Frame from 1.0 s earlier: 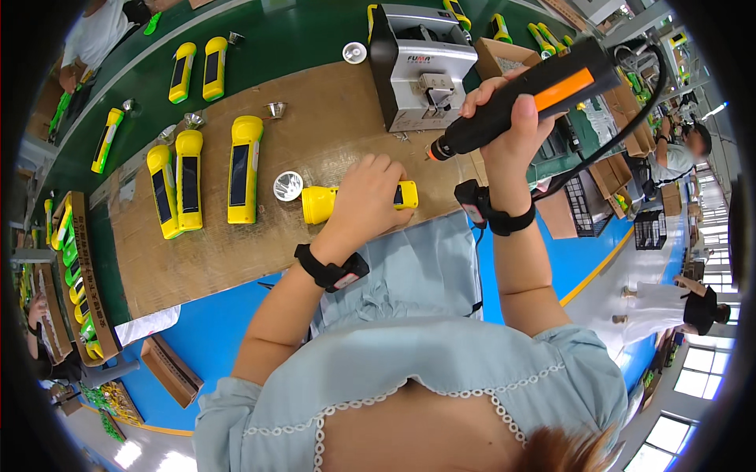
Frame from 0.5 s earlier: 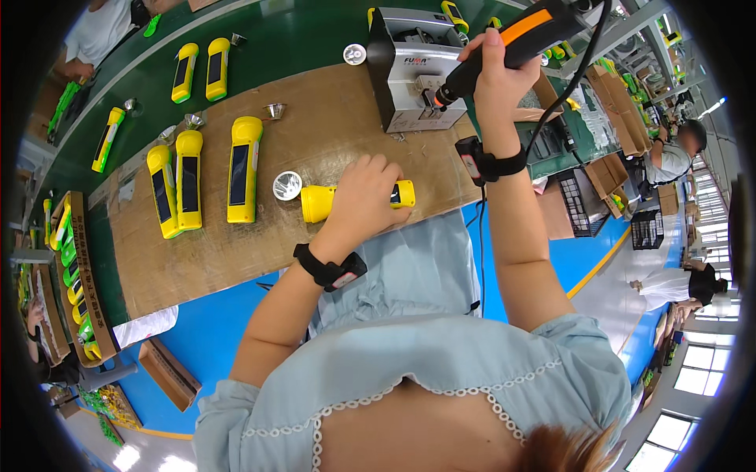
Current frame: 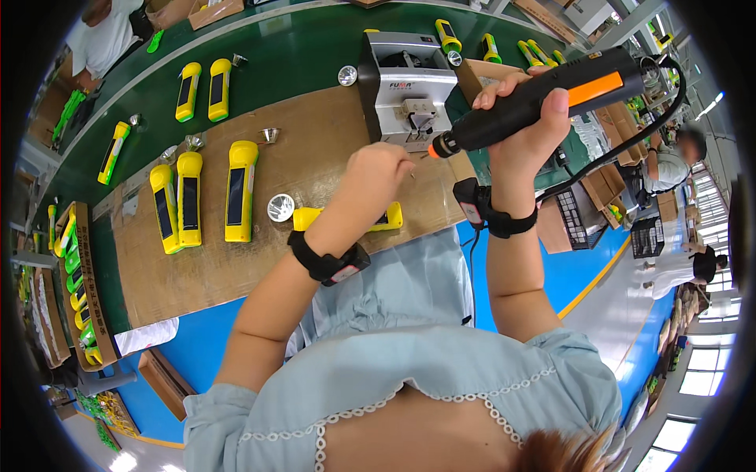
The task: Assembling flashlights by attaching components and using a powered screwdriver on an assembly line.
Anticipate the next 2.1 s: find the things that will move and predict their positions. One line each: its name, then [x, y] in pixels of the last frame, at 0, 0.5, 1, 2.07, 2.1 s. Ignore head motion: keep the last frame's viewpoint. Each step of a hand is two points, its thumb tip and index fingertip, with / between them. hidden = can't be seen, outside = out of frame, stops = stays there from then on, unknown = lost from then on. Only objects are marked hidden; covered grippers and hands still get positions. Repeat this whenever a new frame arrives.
black and orange electric screwdriver: [537, 103] [479, 54] [490, 132] [460, 133] [457, 134]
left hand: [410, 164]/[406, 158] [382, 120]/[374, 99] [399, 233]/[389, 201] stops
right hand: [558, 91]/[525, 68] [445, 49]/[464, 48] [477, 139]/[465, 105] [437, 140]/[439, 120] [436, 142]/[436, 124]

